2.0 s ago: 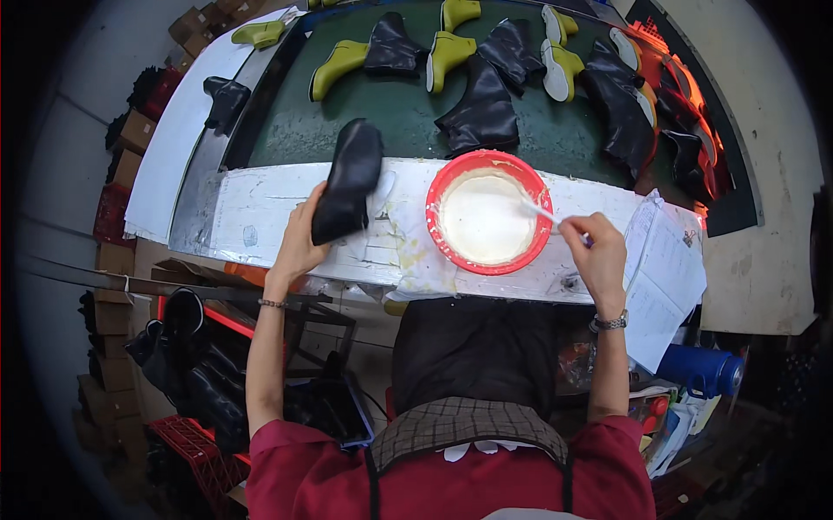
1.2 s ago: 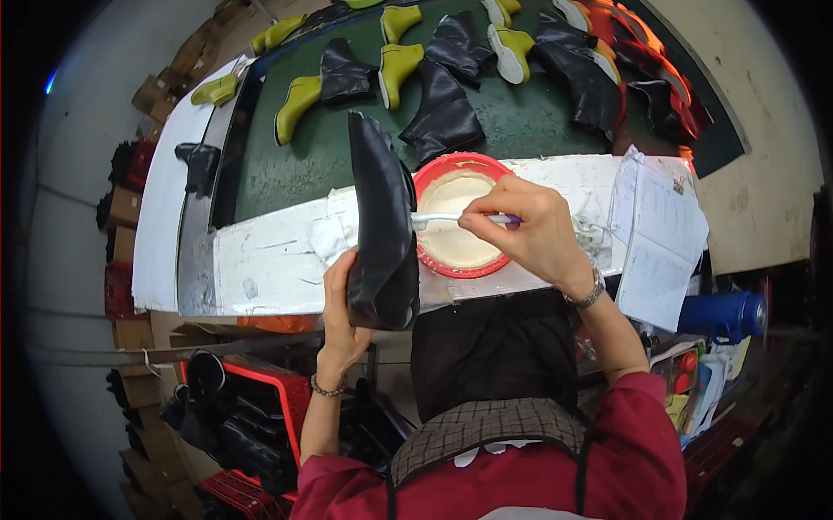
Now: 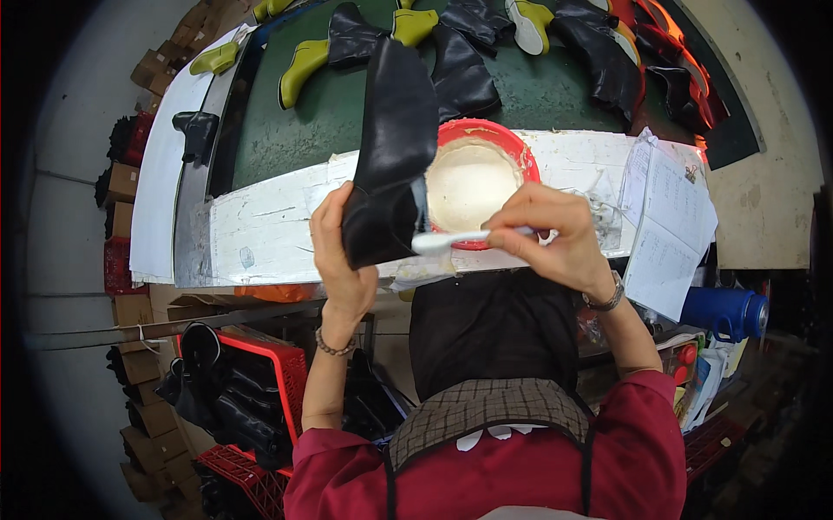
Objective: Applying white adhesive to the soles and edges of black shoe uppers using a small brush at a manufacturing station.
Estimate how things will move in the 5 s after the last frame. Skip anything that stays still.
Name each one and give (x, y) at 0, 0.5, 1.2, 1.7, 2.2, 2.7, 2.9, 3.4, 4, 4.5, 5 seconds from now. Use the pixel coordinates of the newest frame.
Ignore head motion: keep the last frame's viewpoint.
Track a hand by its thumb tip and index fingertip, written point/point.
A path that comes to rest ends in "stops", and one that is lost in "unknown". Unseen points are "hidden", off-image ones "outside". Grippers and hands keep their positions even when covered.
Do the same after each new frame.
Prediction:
white and purple toothbrush: (466, 238) (508, 154) (471, 182) (483, 159) (430, 168) (527, 136) (569, 139) (566, 140) (567, 141) (554, 144) (553, 145)
black leather shoe upper: (393, 162) (375, 241) (390, 243) (433, 249) (461, 258) (352, 195) (319, 144) (363, 92) (374, 89) stops
black leather shoe upper: hidden hidden hidden hidden hidden hidden hidden hidden hidden (176, 388) (251, 229)
left hand: (355, 232)/(342, 185) (314, 284)/(313, 247) (316, 295)/(324, 240) (345, 294)/(360, 237) (371, 301)/(396, 238) (313, 267)/(307, 227) (297, 194)/(292, 166) (333, 140)/(338, 119) (189, 342)/(163, 334) (171, 419)/(153, 419) (220, 276)/(222, 273)
right hand: (496, 248)/(495, 232) (524, 162)/(523, 148) (517, 176)/(513, 164) (508, 161)/(502, 146) (458, 158)/(451, 143) (527, 161)/(524, 155) (569, 151)/(561, 159) (568, 153)/(563, 160) (570, 148)/(570, 169) (560, 159)/(556, 170) (561, 157)/(555, 170)

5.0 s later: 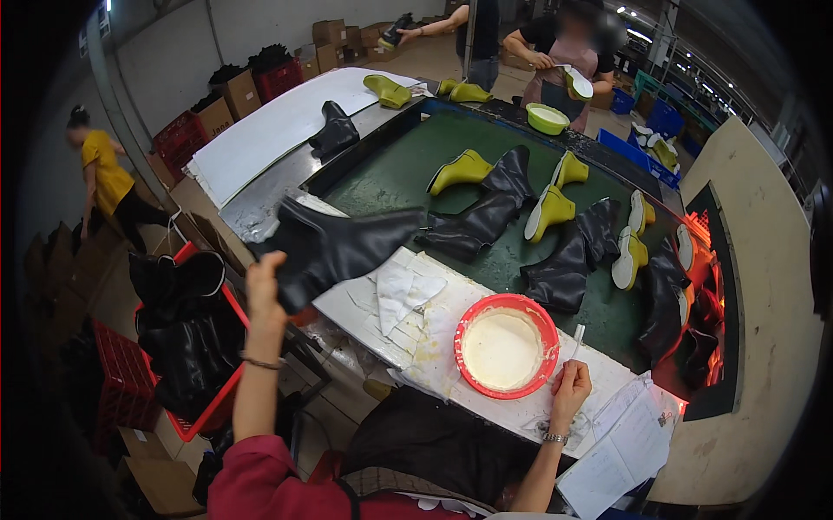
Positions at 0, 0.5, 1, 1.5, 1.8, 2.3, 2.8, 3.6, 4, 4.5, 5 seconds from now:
white and purple toothbrush: (574, 350) (568, 346) (544, 353) (522, 340) (502, 349) (416, 321) (443, 333) (531, 360) (561, 325) (502, 387) (534, 354)
black leather shoe upper: (332, 247) (383, 277) (385, 276) (422, 355) (434, 313) (423, 244) (436, 258) (469, 304) (485, 320) (492, 280) (419, 315)
left hand: (281, 253)/(282, 251) (400, 298)/(384, 230) (395, 255)/(400, 231) (442, 334)/(443, 329) (445, 284)/(444, 277) (409, 216)/(410, 202) (434, 346)/(415, 270) (434, 342)/(438, 288) (440, 352)/(448, 300) (470, 316)/(464, 266) (366, 329)/(366, 327)
right hand: (574, 361)/(564, 368) (572, 355)/(571, 350) (551, 364)/(555, 359) (530, 349)/(533, 339) (517, 360)/(522, 350) (418, 338)/(427, 326) (447, 344)/(451, 324) (537, 371)/(544, 364) (570, 339)/(578, 330) (510, 398)/(518, 386) (549, 361)/(552, 356)

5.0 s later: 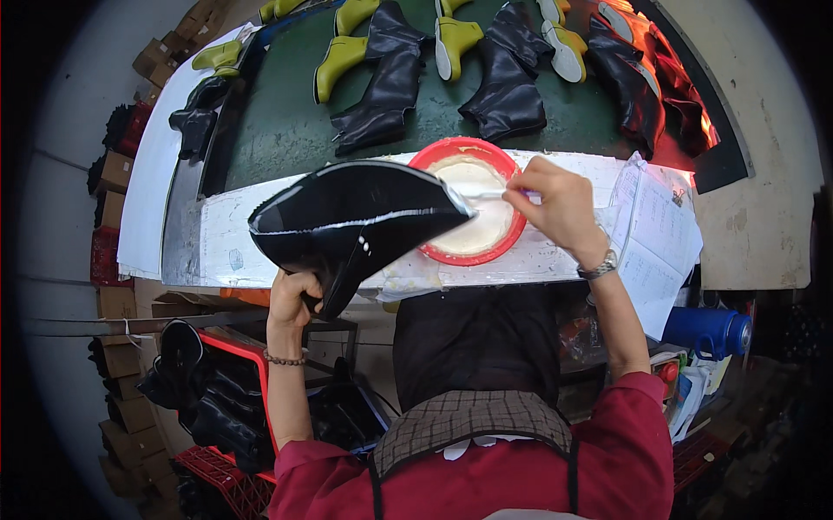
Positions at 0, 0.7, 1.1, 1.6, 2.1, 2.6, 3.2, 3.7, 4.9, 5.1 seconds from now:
white and purple toothbrush: (495, 194) (481, 193) (451, 198) (466, 187) (552, 153) (551, 167) (547, 154) (559, 148) (506, 186) (505, 197)
black leather shoe upper: (351, 231) (384, 253) (429, 277) (418, 264) (260, 145) (307, 70) (318, 54) stops
black leather shoe upper: (180, 348) (180, 348) (180, 348) (180, 348) (180, 348) (180, 348) (180, 348) (159, 363) (285, 222) (288, 217)
left hand: (315, 283)/(312, 282) (326, 297)/(336, 271) (363, 320)/(386, 295) (349, 317)/(370, 296) (260, 200)/(284, 173) (312, 90)/(311, 104) (188, 262)/(175, 242) (153, 390)/(155, 397) (290, 208)/(244, 185) (307, 208)/(246, 179)
right hand: (516, 193)/(515, 185) (499, 194)/(494, 182) (475, 195)/(471, 182) (481, 190)/(475, 178) (553, 169)/(544, 170) (551, 184)/(543, 184) (549, 169)/(545, 178) (561, 162)/(558, 172) (519, 189)/(516, 182) (518, 198)/(517, 193)

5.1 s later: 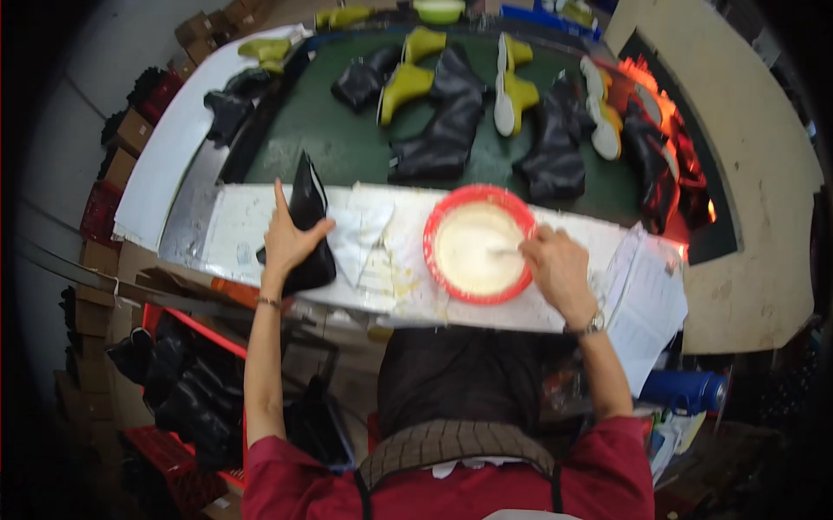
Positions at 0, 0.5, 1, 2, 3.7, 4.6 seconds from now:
white and purple toothbrush: (517, 251) (543, 244) (500, 234) (529, 253) (468, 289) (496, 243)
black leather shoe upper: (307, 227) (354, 248) (394, 271) (317, 238) (408, 186) (356, 274)
left hand: (329, 224)/(275, 180) (346, 231)/(345, 232) (383, 246)/(382, 255) (309, 301)/(294, 233) (384, 237)/(347, 194) (284, 295)/(278, 286)
right hand: (528, 254)/(528, 249) (553, 255)/(554, 248) (513, 244)/(512, 229) (540, 255)/(542, 247) (487, 296)/(487, 282) (508, 250)/(508, 236)

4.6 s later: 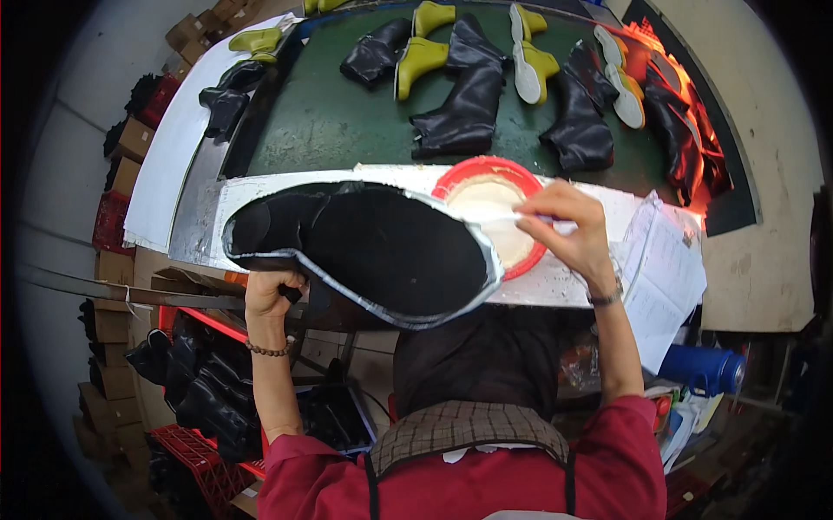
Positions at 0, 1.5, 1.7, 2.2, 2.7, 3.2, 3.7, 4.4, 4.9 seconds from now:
white and purple toothbrush: (510, 216) (433, 202) (465, 204) (575, 177) (568, 179) (578, 178) (567, 181) (567, 262) (603, 190)
black leather shoe upper: (364, 256) (462, 288) (437, 281) (329, 106) (357, 111) (376, 105) stops
left hand: (294, 283)/(286, 274) (382, 306)/(410, 275) (361, 309)/(385, 276) (312, 148)/(307, 127) (331, 134)/(321, 131) (347, 137)/(343, 126) (553, 224)/(544, 199) (416, 222)/(414, 229) (315, 276)/(324, 289)
right hand: (523, 223)/(523, 208) (461, 198)/(456, 185) (482, 205)/(477, 191) (573, 191)/(567, 190) (569, 193)/(562, 197) (580, 193)/(571, 199) (580, 198)/(550, 195) (581, 242)/(549, 239) (600, 193)/(594, 216)

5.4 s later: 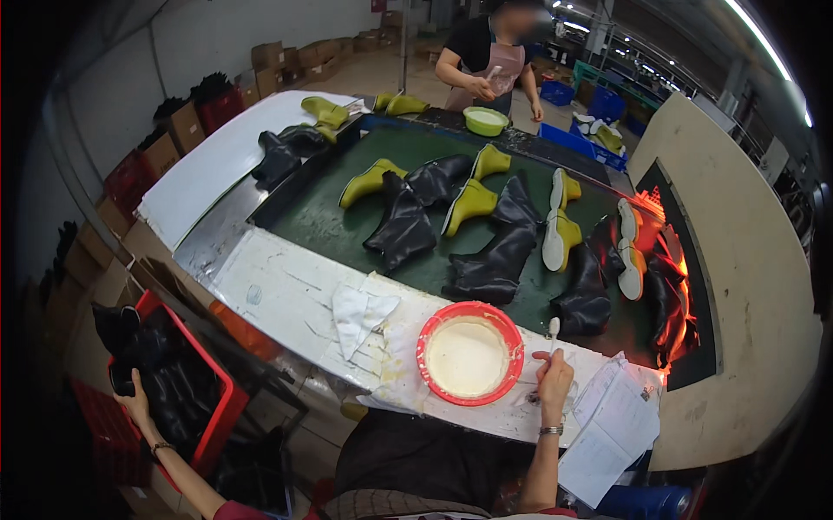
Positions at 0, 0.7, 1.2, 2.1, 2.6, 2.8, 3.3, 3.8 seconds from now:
white and purple toothbrush: (553, 342) (552, 348) (565, 345) (497, 350) (479, 367) (474, 363) (519, 363) (523, 363)
black leather shoe upper: (146, 383) (128, 338) (336, 316) (395, 391) (398, 353) (397, 329) (350, 306) (353, 285)
left hand: (132, 370)/(110, 388) (117, 345)/(117, 340) (305, 306)/(300, 262) (402, 376)/(402, 368) (388, 321)/(389, 314) (383, 299)/(382, 285) (339, 363)/(320, 285) (317, 332)/(325, 284)
right hand: (560, 349)/(534, 361) (552, 365)/(560, 345) (574, 346)/(547, 351) (514, 353)/(516, 341) (491, 374)/(493, 363) (489, 370)/(490, 360) (533, 369)/(537, 367) (533, 372)/(534, 365)

